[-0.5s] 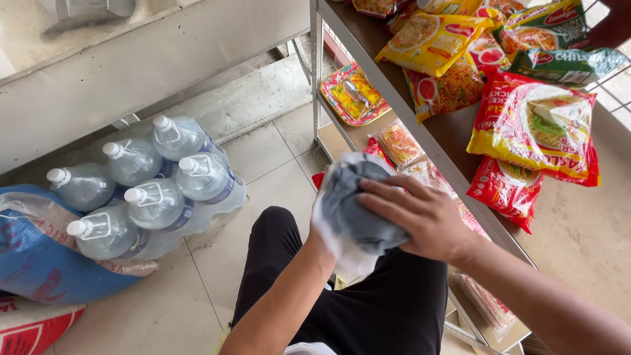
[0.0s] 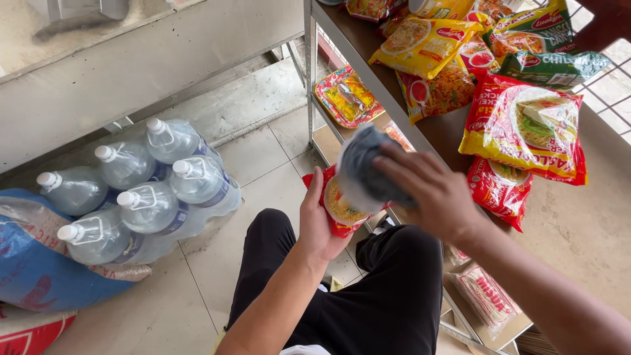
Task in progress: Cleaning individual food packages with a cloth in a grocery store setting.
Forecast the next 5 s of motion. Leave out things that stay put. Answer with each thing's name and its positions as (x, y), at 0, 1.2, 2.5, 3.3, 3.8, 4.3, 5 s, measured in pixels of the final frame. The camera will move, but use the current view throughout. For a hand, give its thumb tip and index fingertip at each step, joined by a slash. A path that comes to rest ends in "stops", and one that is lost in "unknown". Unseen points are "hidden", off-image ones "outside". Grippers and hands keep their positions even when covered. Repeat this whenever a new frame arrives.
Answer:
small red noodle packet: (337, 200) (324, 184) (343, 193) (346, 164) (327, 207) (334, 215) (321, 200)
grey and white cloth: (371, 170) (398, 158) (392, 177) (351, 214) (361, 190) (372, 175) (379, 174)
left hand: (315, 167)/(346, 165) (283, 159)/(324, 159) (305, 168)/(339, 165) (299, 173)/(340, 171) (303, 175)/(339, 177) (299, 178)/(340, 175) (287, 173)/(322, 171)
right hand: (398, 192)/(373, 167) (405, 183)/(383, 177) (420, 207)/(386, 192) (395, 233)/(349, 221) (391, 212)/(364, 199) (391, 214)/(368, 184) (398, 210)/(368, 190)

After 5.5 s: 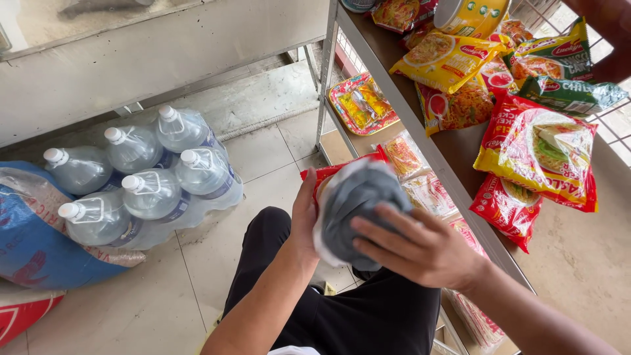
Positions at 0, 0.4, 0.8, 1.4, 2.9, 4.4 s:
small red noodle packet: (330, 176) (335, 173) (333, 174) (321, 189) (345, 214) (348, 209)
grey and white cloth: (361, 212) (353, 220) (358, 210) (364, 201) (404, 174) (402, 172)
left hand: (307, 172)/(338, 176) (323, 177)/(345, 170) (320, 179)/(350, 180) (316, 184)/(346, 184) (332, 204)/(351, 197) (330, 193)/(358, 189)
right hand: (386, 244)/(359, 232) (370, 247)/(347, 234) (377, 244)/(366, 234) (386, 238)/(368, 222) (401, 218)/(392, 192) (403, 212)/(386, 175)

